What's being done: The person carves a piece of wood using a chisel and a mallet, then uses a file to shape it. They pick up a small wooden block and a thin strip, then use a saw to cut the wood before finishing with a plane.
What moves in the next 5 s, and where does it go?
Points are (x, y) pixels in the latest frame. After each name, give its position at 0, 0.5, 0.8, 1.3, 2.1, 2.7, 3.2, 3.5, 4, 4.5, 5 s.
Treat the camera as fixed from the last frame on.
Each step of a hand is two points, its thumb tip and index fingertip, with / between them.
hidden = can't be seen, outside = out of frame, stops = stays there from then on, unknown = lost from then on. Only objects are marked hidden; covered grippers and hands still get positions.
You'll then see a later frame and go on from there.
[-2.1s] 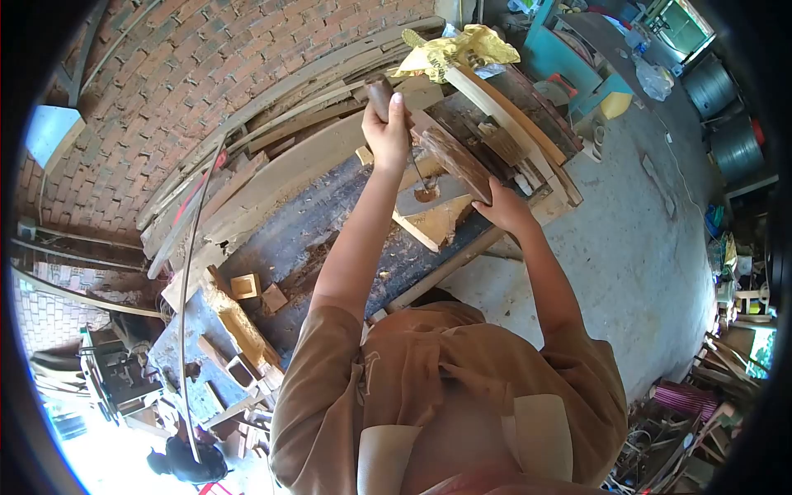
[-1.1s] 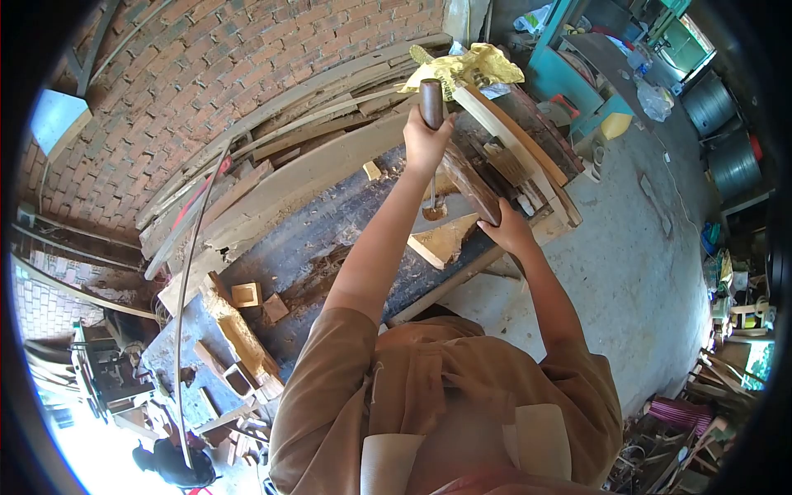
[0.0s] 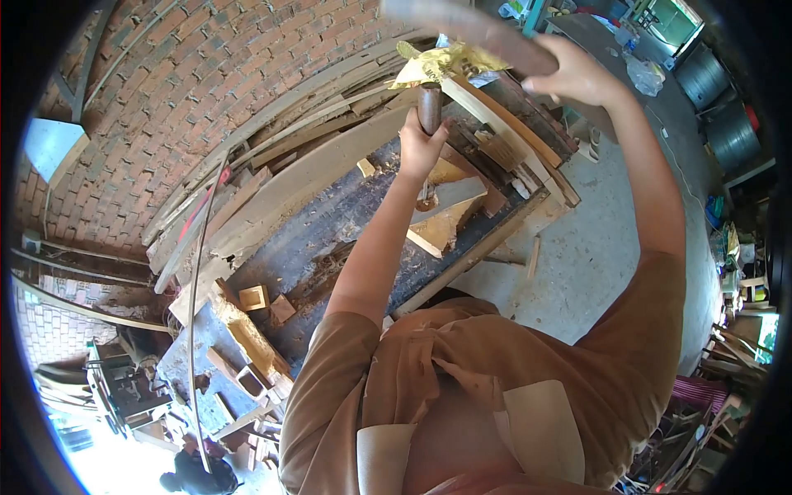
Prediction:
wooden-handled chisel: (428, 126) (423, 128) (422, 130) (422, 132) (426, 134) (448, 139) (479, 161) (474, 164) (477, 174) (488, 165) (486, 165)
wooden club mallet: (483, 33) (544, 34) (476, 135) (478, 175) (507, 161) stops
left hand: (449, 123)/(431, 119) (441, 120)/(424, 120) (441, 122)/(425, 119) (440, 121)/(425, 119) (439, 221)/(401, 195) unknown
right hand: (526, 84)/(525, 60) (532, 60)/(524, 49) (493, 160)/(496, 140) (472, 160)/(475, 149) (407, 75)/(411, 79) (459, 73)/(461, 82) (523, 116)/(516, 120) (516, 118)/(511, 123) (519, 139)/(514, 146) (537, 125)/(529, 128) (526, 126)/(522, 126)

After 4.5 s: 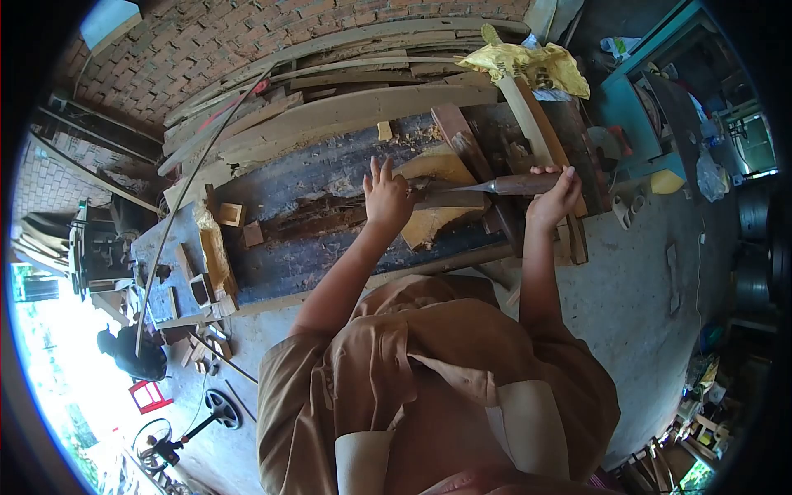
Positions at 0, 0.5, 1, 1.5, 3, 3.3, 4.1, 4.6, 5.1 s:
wooden-handled chisel: (499, 186) (491, 185) (487, 184) (485, 187) (496, 178) (497, 175) (493, 171) (491, 171) (507, 176)
grey curved wooden workpiece with a carved notch: (443, 196) (442, 196) (435, 194) (440, 195) (435, 179) (435, 178) (436, 183) (426, 172) (426, 179)
left hand: (409, 196)/(402, 187) (406, 192)/(402, 187) (397, 187)/(392, 179) (408, 191)/(407, 188) (429, 212)/(386, 185) (428, 210)/(391, 182) (428, 214)/(402, 175) (428, 210)/(385, 188) (424, 218)/(408, 173)
right hand: (573, 169)/(563, 168) (556, 164)/(553, 163) (550, 161)/(547, 160) (544, 169)/(546, 165) (582, 155)/(564, 149) (560, 145)/(562, 148) (536, 154)/(542, 128) (534, 147)/(544, 142) (558, 151)/(566, 147)

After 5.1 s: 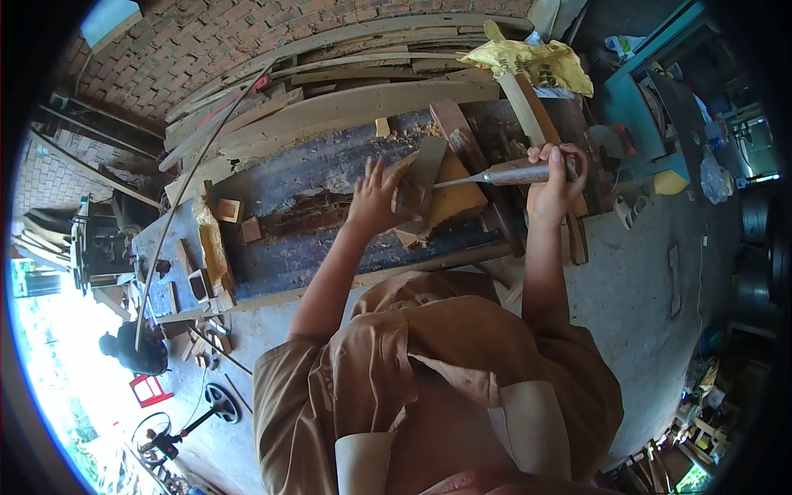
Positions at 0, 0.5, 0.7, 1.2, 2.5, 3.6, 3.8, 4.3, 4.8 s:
wooden-handled chisel: (501, 174) (491, 178) (491, 180) (475, 177) (497, 188) stops
right hand: (554, 150)/(563, 145) (545, 151)/(556, 147) (545, 151)/(555, 147) (510, 149)/(526, 139) (556, 169)/(565, 164) stops

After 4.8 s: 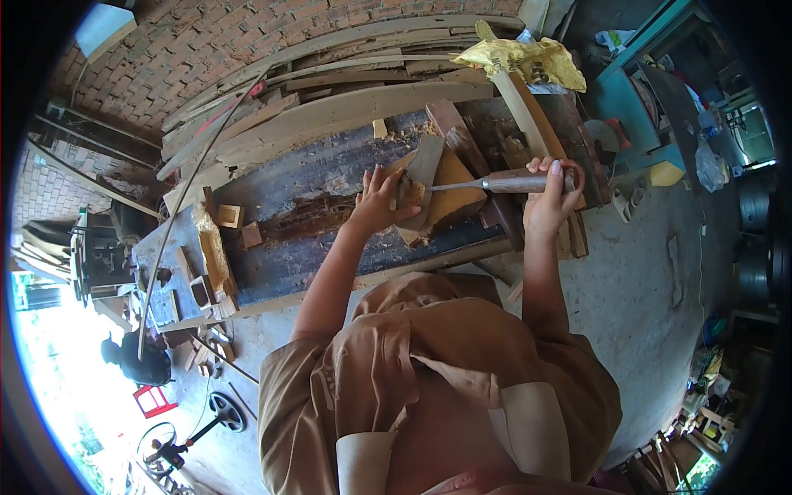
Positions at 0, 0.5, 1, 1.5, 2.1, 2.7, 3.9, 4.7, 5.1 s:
wooden-handled chisel: (497, 182) (493, 175) (504, 156) (480, 130) (485, 130) (495, 135) (499, 136) (495, 132) (492, 130)
wooden club mallet: (496, 199) (496, 199) (496, 199) (487, 180) (521, 163) (666, 172) (573, 164) (636, 171) (672, 170)
grey curved wooden workpiece with a carved notch: (420, 177) (420, 178) (434, 162) stops
right hand: (553, 164)/(562, 160) (539, 152)/(547, 146) (520, 150)/(533, 115) (488, 199)/(503, 198) (536, 193)/(549, 181) (618, 229)/(638, 217) (592, 244)/(604, 225) (594, 236)/(599, 223) (602, 222)/(612, 210)

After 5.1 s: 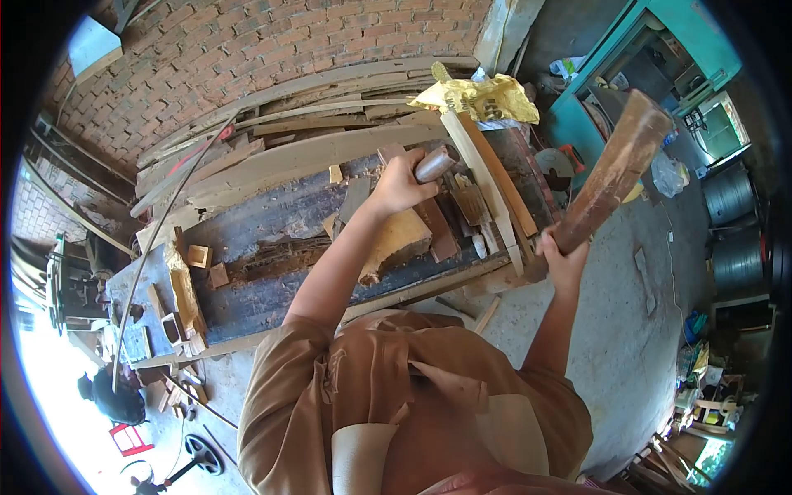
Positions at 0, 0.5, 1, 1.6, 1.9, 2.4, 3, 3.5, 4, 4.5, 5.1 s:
wooden-handled chisel: (427, 168) (422, 170) (422, 174) (415, 175) (415, 176) (417, 177) (405, 197) (436, 201) (443, 205) stops
wooden club mallet: (606, 179) (606, 186) (598, 192) (471, 208) (441, 215) (441, 225) stops
grey curved wooden workpiece with a carved notch: (354, 200) (354, 200) (354, 200) (354, 200) (354, 200) (354, 200) (339, 215) (361, 207) (355, 208) stops
left hand: (433, 188)/(428, 170) (429, 189)/(426, 171) (429, 191)/(427, 172) (424, 194)/(421, 173) (425, 193)/(420, 171) (426, 194)/(420, 177) (360, 252)/(321, 215) (381, 246)/(349, 206) (379, 240)/(348, 207) stops
right hand: (540, 241)/(551, 228) (542, 238)/(547, 231) (530, 240)/(537, 231) (479, 248)/(492, 241) (442, 239)/(455, 229) (438, 200)/(446, 164) (438, 182)/(442, 157) (479, 187)/(486, 166) (490, 192)/(493, 179) (494, 205)/(492, 198) (496, 193)/(500, 189)

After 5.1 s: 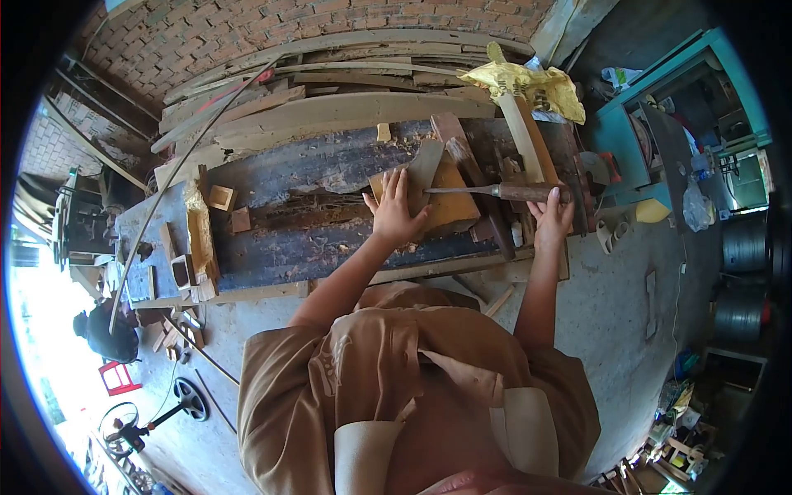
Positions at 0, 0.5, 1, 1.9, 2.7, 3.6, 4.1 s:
wooden-handled chisel: (502, 191) (498, 191) (498, 187) (486, 185) (478, 195) (495, 188) (501, 198)
left hand: (429, 209)/(401, 171) (429, 210)/(400, 171) (428, 212)/(400, 171) (427, 210)/(405, 175) (407, 200)/(404, 197) (402, 238)/(401, 176) (425, 239)/(410, 186)
right hand: (557, 188)/(558, 184) (548, 186)/(560, 175) (550, 185)/(554, 167) (519, 178)/(534, 165) (496, 198)/(516, 177) (546, 183)/(554, 171) (547, 192)/(556, 181)

